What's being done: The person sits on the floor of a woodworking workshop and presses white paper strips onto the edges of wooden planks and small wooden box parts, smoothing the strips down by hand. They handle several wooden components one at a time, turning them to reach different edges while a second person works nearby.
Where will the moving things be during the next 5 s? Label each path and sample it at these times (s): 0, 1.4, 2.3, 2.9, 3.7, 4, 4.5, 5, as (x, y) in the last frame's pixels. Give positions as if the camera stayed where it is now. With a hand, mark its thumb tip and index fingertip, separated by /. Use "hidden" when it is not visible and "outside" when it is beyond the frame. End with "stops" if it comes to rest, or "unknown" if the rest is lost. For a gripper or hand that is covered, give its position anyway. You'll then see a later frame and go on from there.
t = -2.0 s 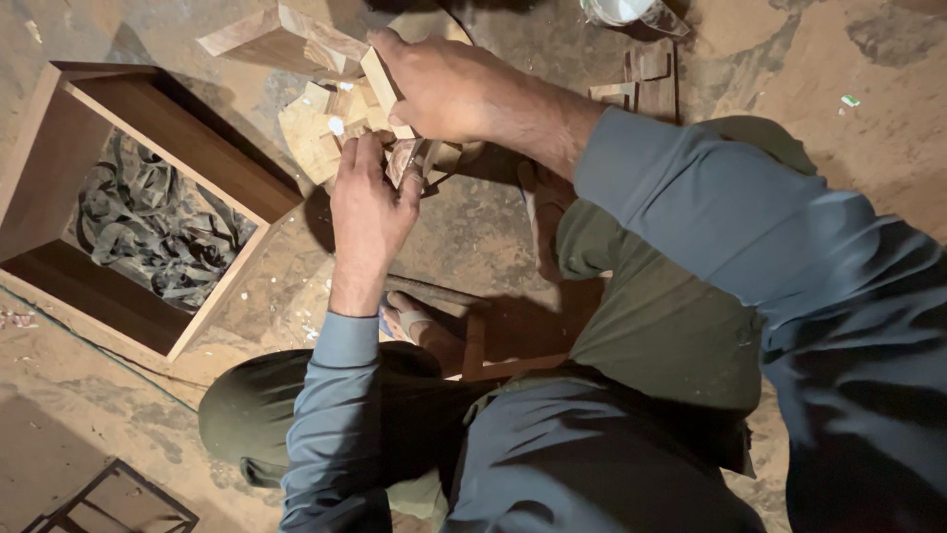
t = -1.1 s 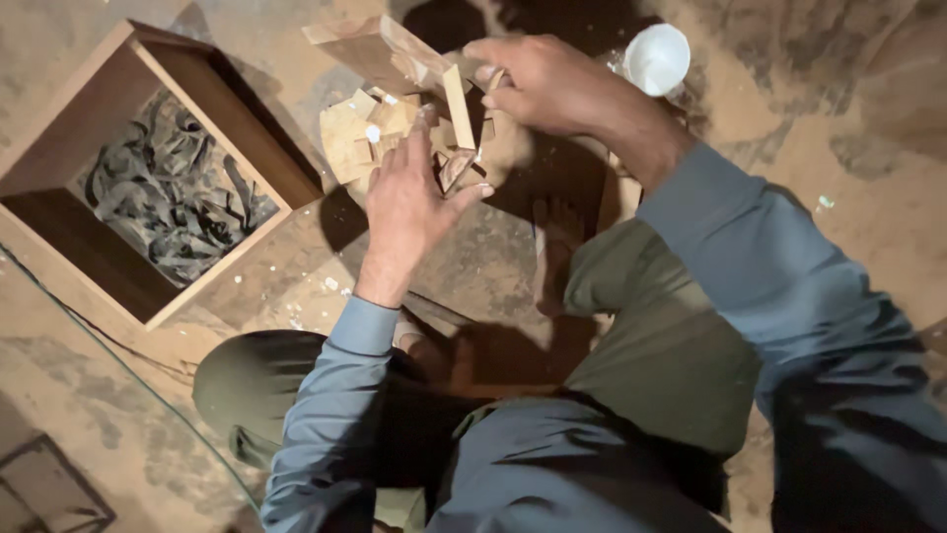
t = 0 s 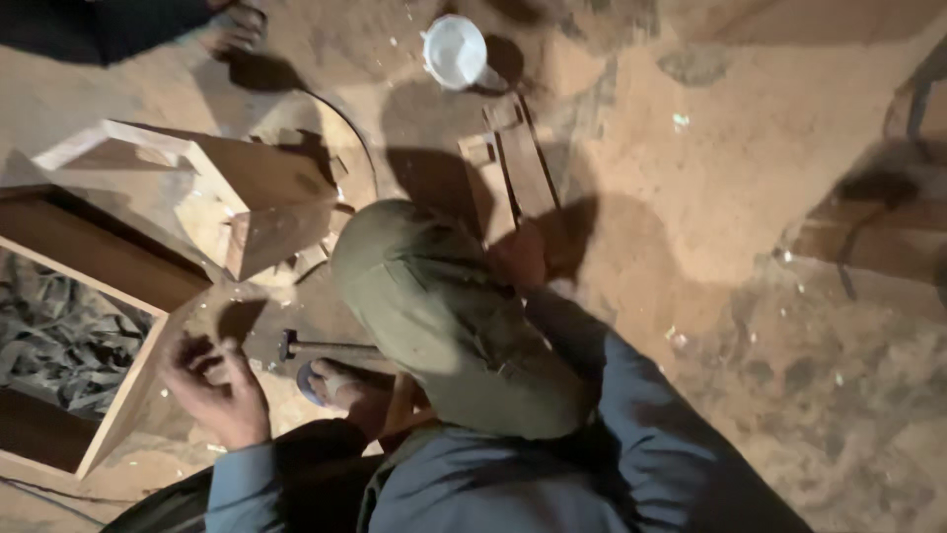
wooden plank with two end blocks: (527, 178) (170, 445) (113, 398) (116, 390) (100, 384) (86, 397) (102, 446) outside
left hand: (230, 342)/(188, 339) (296, 407)/(239, 346) (106, 421)/(99, 421) (117, 407)/(109, 408) (112, 414)/(108, 387) (101, 419)/(88, 376) (110, 431)/(106, 373) (104, 521)/(84, 437)
right hand: (492, 235)/(514, 218) (335, 353)/(293, 305) (473, 79)/(466, 60) (465, 70)/(467, 68) (494, 66)/(482, 52) (495, 69)/(486, 57) (480, 9)/outside (106, 362)/(57, 334)

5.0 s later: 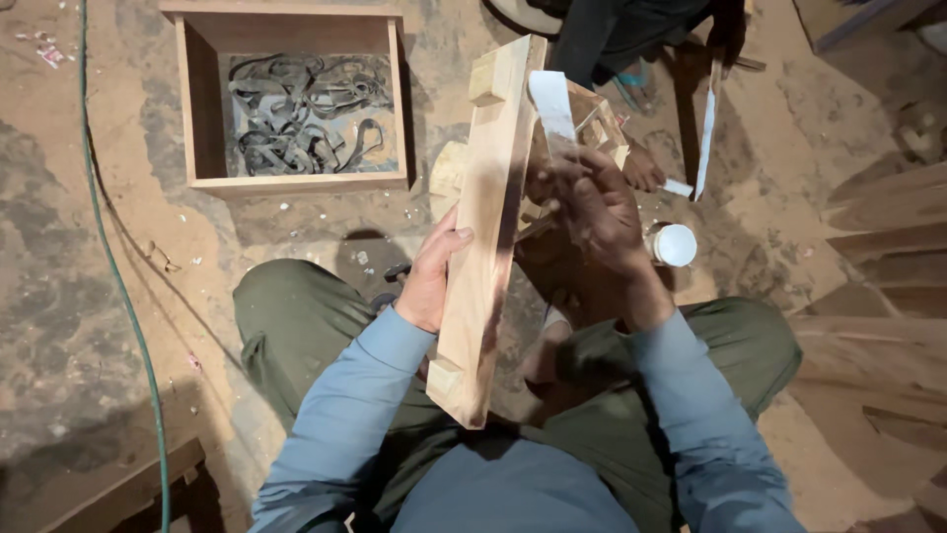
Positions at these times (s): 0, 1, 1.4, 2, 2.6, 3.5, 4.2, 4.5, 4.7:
wooden plank with two end blocks: (485, 234) (447, 219) (440, 213) (432, 216) (431, 213) (430, 209) (429, 204) (449, 216) (451, 225)
flat metal glue spreader: (555, 116) (501, 329) (501, 344) (506, 378) (487, 351) (483, 404) (488, 390) (469, 222) (476, 70)
left hand: (466, 234)/(493, 191) (429, 214)/(452, 174) (420, 204)/(443, 174) (414, 202)/(430, 170) (414, 197)/(432, 179) (410, 195)/(427, 180) (410, 196)/(432, 186) (429, 210)/(448, 182) (431, 211)/(454, 179)
right hand: (581, 181)/(572, 150) (559, 362)/(533, 324) (549, 356)/(525, 350) (552, 380)/(527, 386) (559, 378)/(522, 345) (562, 413)/(521, 385) (568, 393)/(530, 381) (537, 227)/(505, 207) (534, 136)/(522, 96)

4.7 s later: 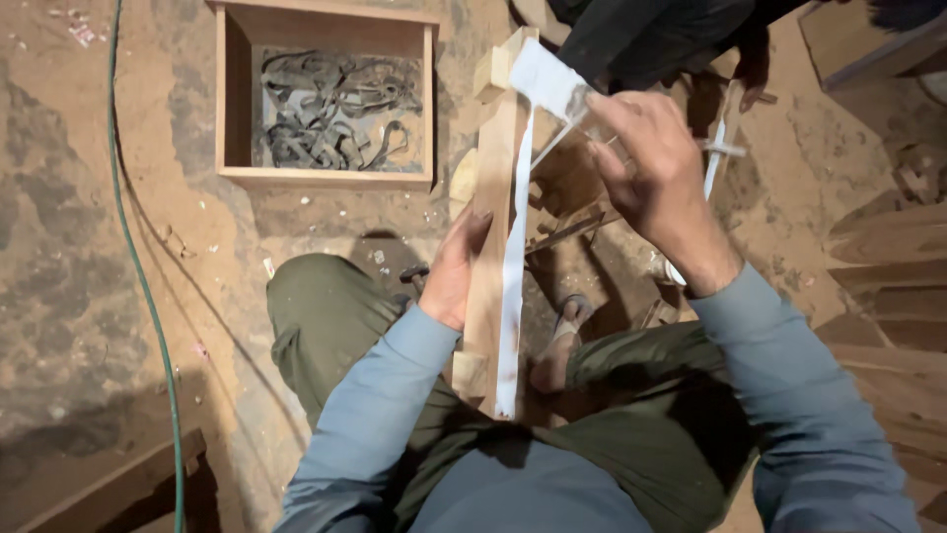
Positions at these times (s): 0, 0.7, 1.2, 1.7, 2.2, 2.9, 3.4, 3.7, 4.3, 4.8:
wooden plank with two end blocks: (500, 230) (494, 222) (503, 233) (502, 230) (498, 225) (493, 214) (486, 206) (482, 207) (492, 216) (490, 214)
flat metal glue spreader: (552, 83) (564, 176) (574, 9) (572, 31) (553, 118) (534, 312) (531, 380) (561, 232) (570, 146) (529, 202)
left hand: (484, 214)/(506, 185) (480, 215)/(497, 180) (486, 224)/(505, 188) (486, 223)/(503, 183) (486, 218)/(501, 177) (478, 212)/(492, 175) (471, 200)/(485, 172) (468, 199)/(490, 185) (476, 209)/(495, 223) (472, 207)/(497, 217)
right hand: (598, 149)/(595, 111) (626, 223)/(610, 181) (619, 82)/(616, 39) (627, 78)/(626, 37) (613, 175)/(596, 132) (607, 339)/(584, 288) (625, 396)/(580, 352) (622, 285)/(601, 266) (613, 170)/(587, 156) (568, 267)/(552, 229)

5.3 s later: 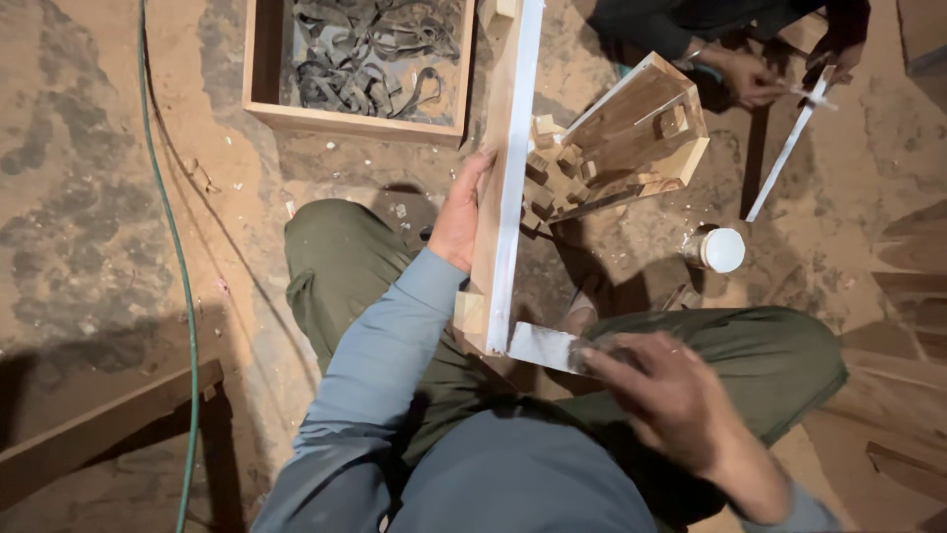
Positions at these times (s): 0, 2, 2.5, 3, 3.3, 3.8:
wooden plank with two end blocks: (503, 170) (530, 192) (465, 182) (531, 217) (559, 224) (590, 187)
flat metal glue spreader: (550, 349) hidden (820, 275) hidden hidden hidden
left hand: (484, 153)/(516, 161) (509, 182)/(535, 160) (456, 168)/(472, 172) (535, 193)/(534, 189) (558, 189)/(564, 193) (556, 146)/(552, 177)

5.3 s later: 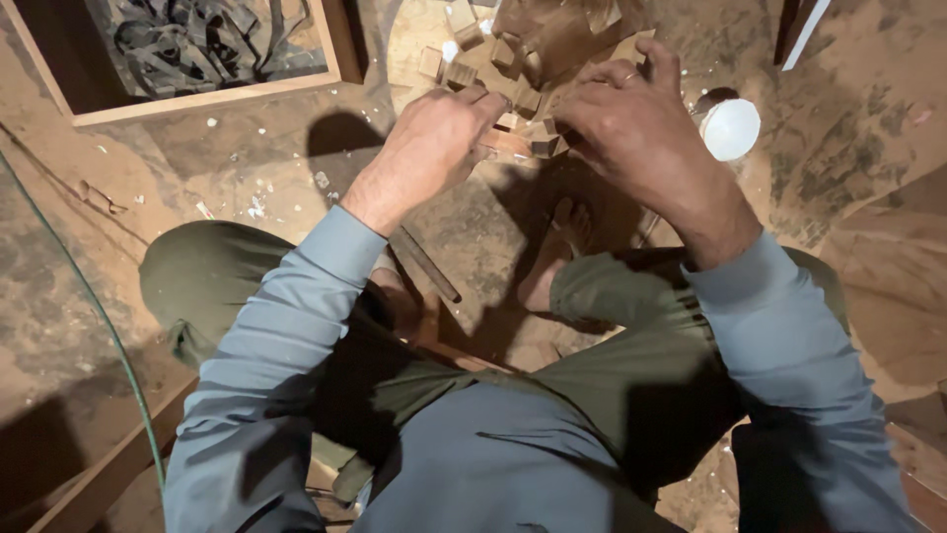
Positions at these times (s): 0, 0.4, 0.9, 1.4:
wooden plank with two end blocks: (500, 136) (511, 140) (506, 139) (474, 140)
left hand: (478, 142)/(493, 112) (484, 143)/(502, 113) (482, 147)/(501, 113) (446, 154)/(476, 118)
right hand: (571, 142)/(558, 115) (585, 138)/(576, 133) (583, 133)/(579, 139) (581, 140)/(575, 126)

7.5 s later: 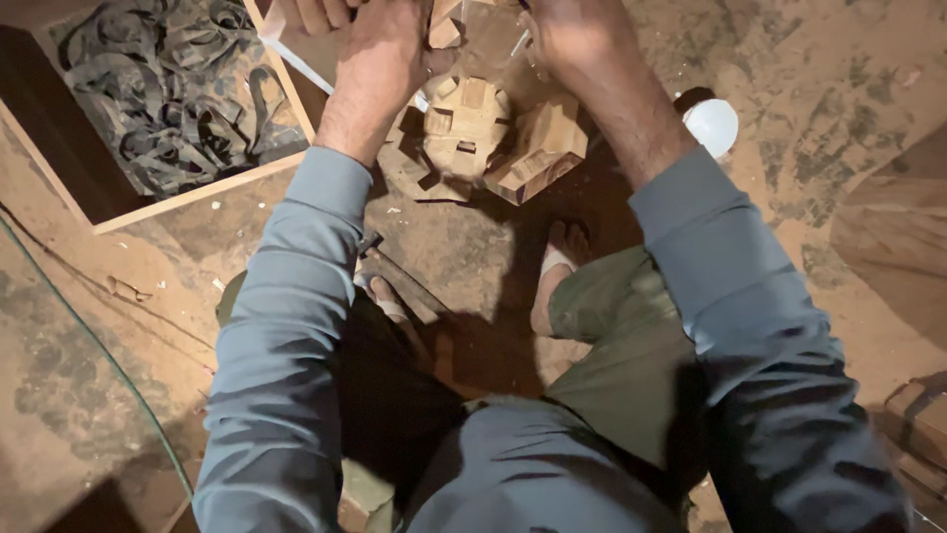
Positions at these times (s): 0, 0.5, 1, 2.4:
wooden plank with two end blocks: (476, 33) (499, 37) (523, 42) (523, 42)
wooden plank with two end blocks: hidden hidden (700, 233) (773, 302)
left hand: (448, 59)/outside outside (214, 146)/(218, 122) (826, 401)/(804, 309)

